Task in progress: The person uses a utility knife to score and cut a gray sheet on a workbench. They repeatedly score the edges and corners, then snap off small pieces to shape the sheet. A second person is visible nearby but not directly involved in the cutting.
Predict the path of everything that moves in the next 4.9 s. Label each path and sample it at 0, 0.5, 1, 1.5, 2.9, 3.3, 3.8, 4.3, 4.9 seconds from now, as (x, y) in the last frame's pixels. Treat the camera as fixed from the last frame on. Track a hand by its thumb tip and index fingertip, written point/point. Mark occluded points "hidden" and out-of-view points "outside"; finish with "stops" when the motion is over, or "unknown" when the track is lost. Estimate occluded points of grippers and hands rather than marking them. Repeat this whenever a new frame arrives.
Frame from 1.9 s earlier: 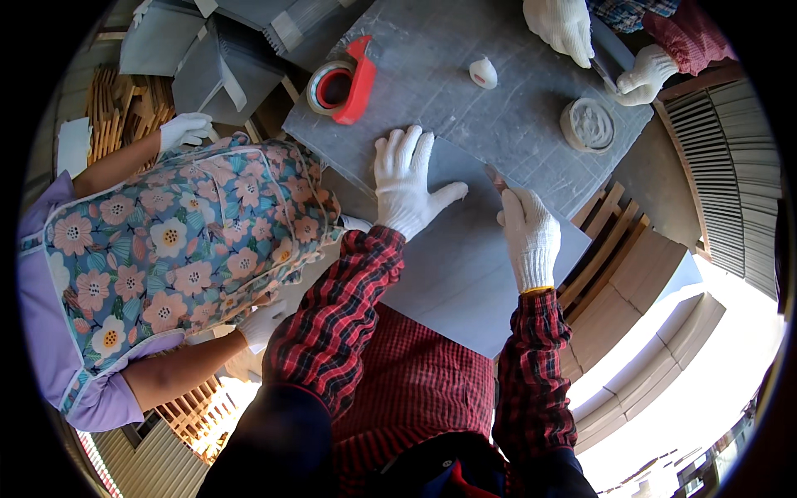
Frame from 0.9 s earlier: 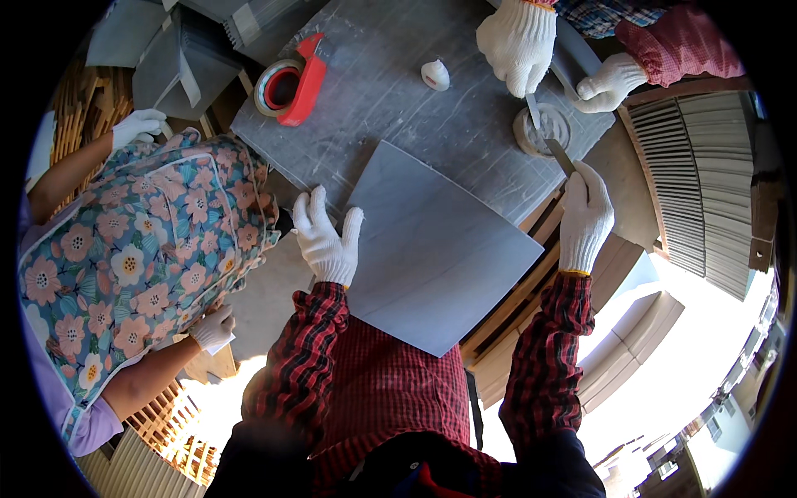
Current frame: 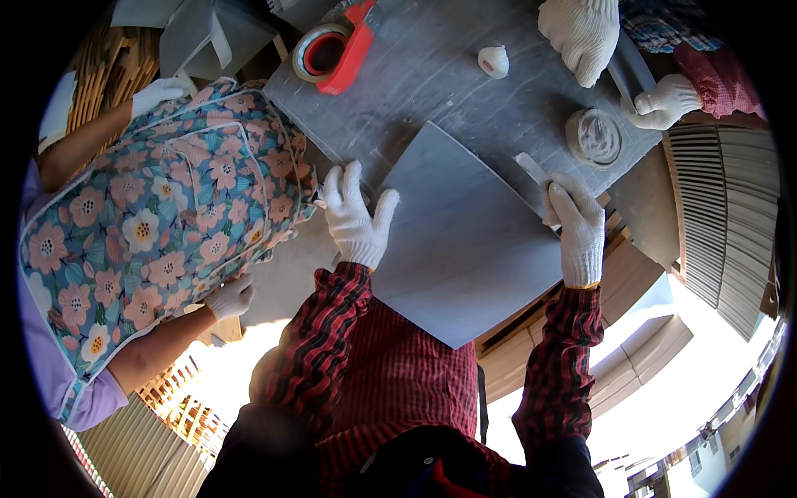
flat metal knife blade: (533, 169) (509, 163) (510, 169) (513, 169) (503, 163) (503, 164) (514, 170) (518, 181) (555, 165)
right hand: (559, 187)/(548, 178) (538, 177)/(529, 164) (537, 181)/(529, 168) (540, 182)/(534, 168) (530, 177)/(524, 162) (530, 178)/(525, 162) (542, 186)/(536, 171) (543, 195)/(539, 180) (579, 190)/(575, 174)

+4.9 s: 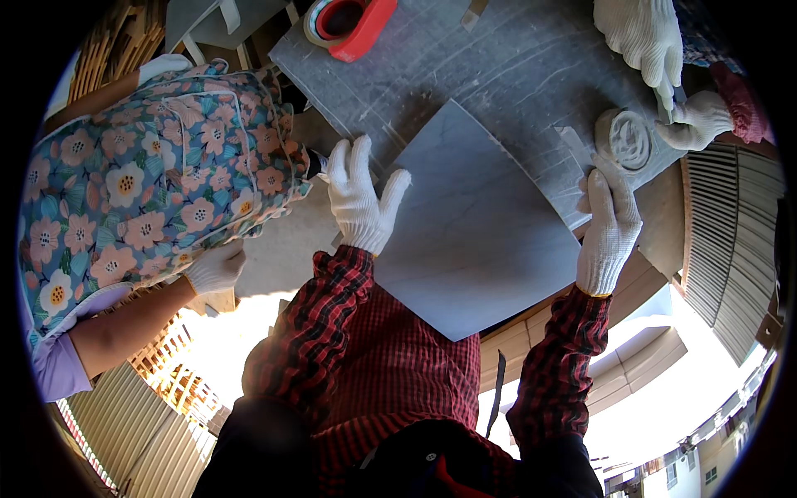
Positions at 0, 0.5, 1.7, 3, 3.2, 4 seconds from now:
gray square sheet: (461, 220) (471, 230) (560, 184) (433, 148) (426, 146) (425, 148)
flat metal knife blade: (577, 148) (612, 164) (641, 148) (632, 105) stops
left hand: (399, 172)/(364, 138) (410, 182)/(376, 151) (504, 127)/(473, 87) (371, 107)/(332, 78) stops
right hand: (599, 179)/(595, 162) (631, 194)/(630, 175) (665, 162)/(659, 151) (555, 76)/(570, 58) (553, 32)/(595, 33) (542, 34)/(560, 29)

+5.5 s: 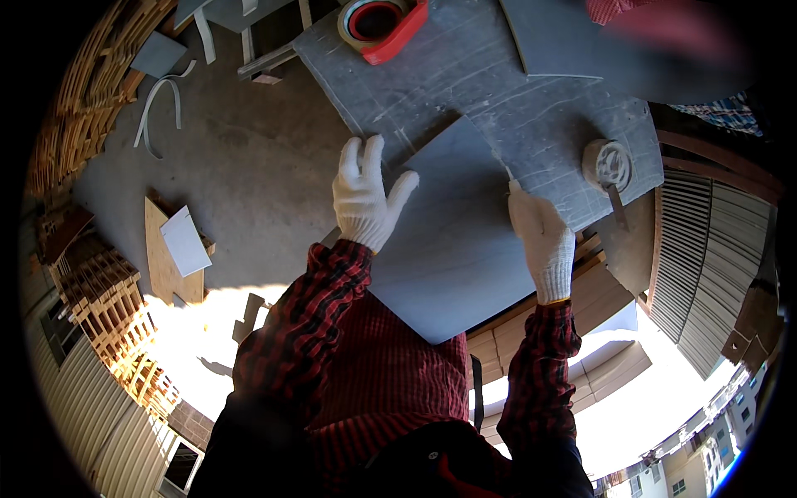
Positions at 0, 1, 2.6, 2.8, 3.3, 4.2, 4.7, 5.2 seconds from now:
small white glue bottle: (519, 202) (515, 191) (544, 182) (556, 142) (542, 117) stops
right hand: (520, 209)/(524, 200) (518, 197)/(522, 194) (554, 178)/(552, 166) (559, 150)/(562, 138) (541, 143)/(565, 132) (621, 253)/(640, 247) (635, 230)/(636, 221) (625, 221)/(621, 212)

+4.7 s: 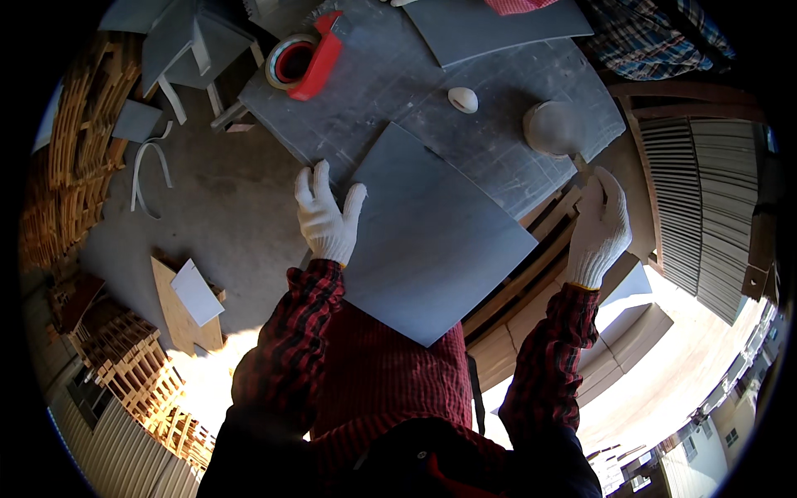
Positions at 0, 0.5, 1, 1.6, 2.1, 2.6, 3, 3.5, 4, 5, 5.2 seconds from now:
flat metal knife blade: (580, 166) (569, 165) (486, 164) (468, 163) (577, 165) (574, 170) (495, 170) (456, 163) (502, 180) (555, 178) (559, 176)
left hand: (358, 186)/(325, 163) (359, 187)/(325, 164) (358, 188)/(326, 164) (360, 187)/(328, 163) (416, 182)/(400, 138) (416, 180)/(401, 137) (420, 183)/(404, 137) (420, 185)/(406, 142) (441, 194)/(427, 145) (449, 194)/(426, 147) (455, 202)/(437, 153)
right hand: (595, 182)/(596, 173) (586, 177)/(580, 170) (516, 178)/(510, 171) (495, 178)/(495, 165) (592, 184)/(591, 173) (586, 178)/(581, 169) (525, 187)/(519, 180) (481, 178)/(479, 166) (522, 200)/(521, 187) (567, 195)/(568, 183) (573, 193)/(573, 179)

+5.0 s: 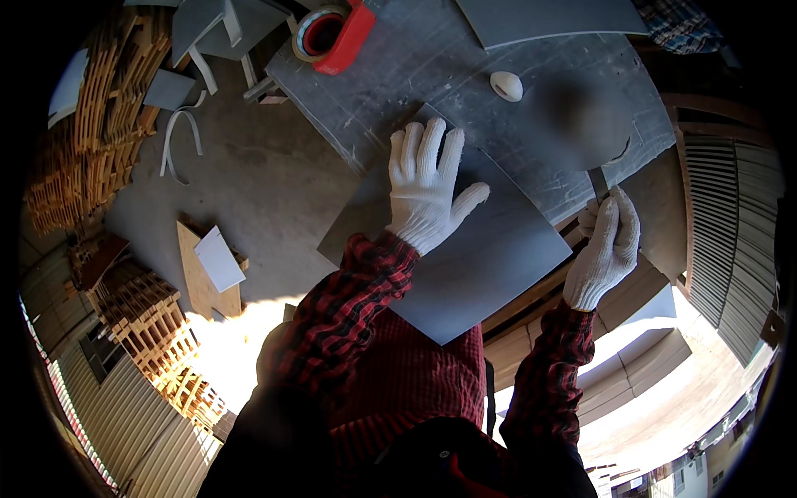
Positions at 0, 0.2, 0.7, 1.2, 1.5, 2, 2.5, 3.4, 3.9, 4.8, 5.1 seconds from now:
flat metal knife blade: (599, 184) (604, 183) (624, 173) (613, 162) (607, 163) (550, 182) (546, 181) (622, 207) (496, 199) (494, 183) (492, 179)
left hand: (482, 187)/(462, 134) (489, 197)/(473, 141) (490, 199)/(469, 142) (480, 183)/(453, 137) (480, 183)/(455, 133) (480, 187)/(457, 134) (484, 191)/(463, 140) (522, 239)/(526, 188) (503, 205)/(452, 122) (425, 156)/(430, 101) (422, 156)/(430, 102)
right hand: (609, 205)/(612, 191) (616, 203)/(617, 188) (637, 198)/(637, 185) (630, 188)/(627, 177) (625, 187)/(624, 176) (569, 196)/(565, 184) (564, 194)/(562, 182) (628, 241)/(633, 226) (513, 239)/(519, 221) (487, 210)/(491, 209) (477, 199)/(497, 191)

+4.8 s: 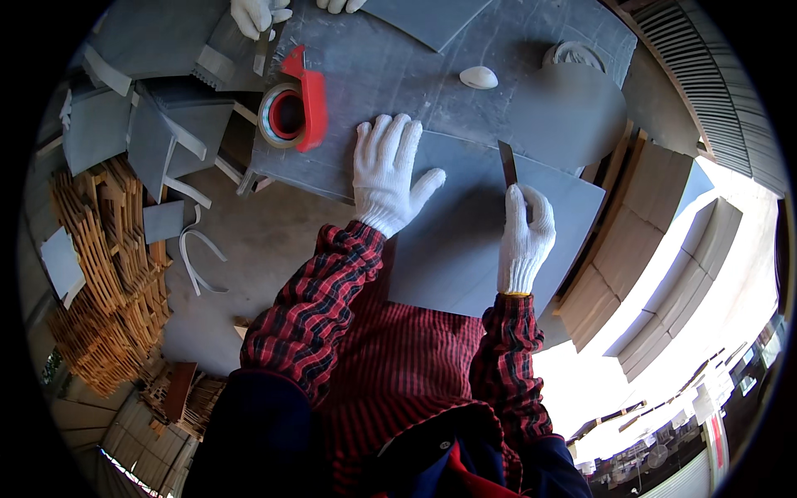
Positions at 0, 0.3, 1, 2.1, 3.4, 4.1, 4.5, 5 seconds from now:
flat metal knife blade: (508, 164) (504, 162) (500, 155) (497, 154) (483, 150) (491, 156) (543, 189) (555, 192)
left hand: (437, 172)/(415, 122) (435, 173)/(414, 123) (435, 174)/(416, 123) (436, 174)/(416, 124) (434, 173)/(414, 124) (437, 174)/(415, 124) (432, 171)/(414, 123) (474, 203)/(477, 159)
right hand: (515, 192)/(518, 189) (502, 187)/(514, 170) (492, 179)/(509, 155) (487, 174)/(502, 152) (476, 172)/(490, 146) (476, 176)/(491, 151) (528, 198)/(547, 183) (539, 215)/(561, 196)

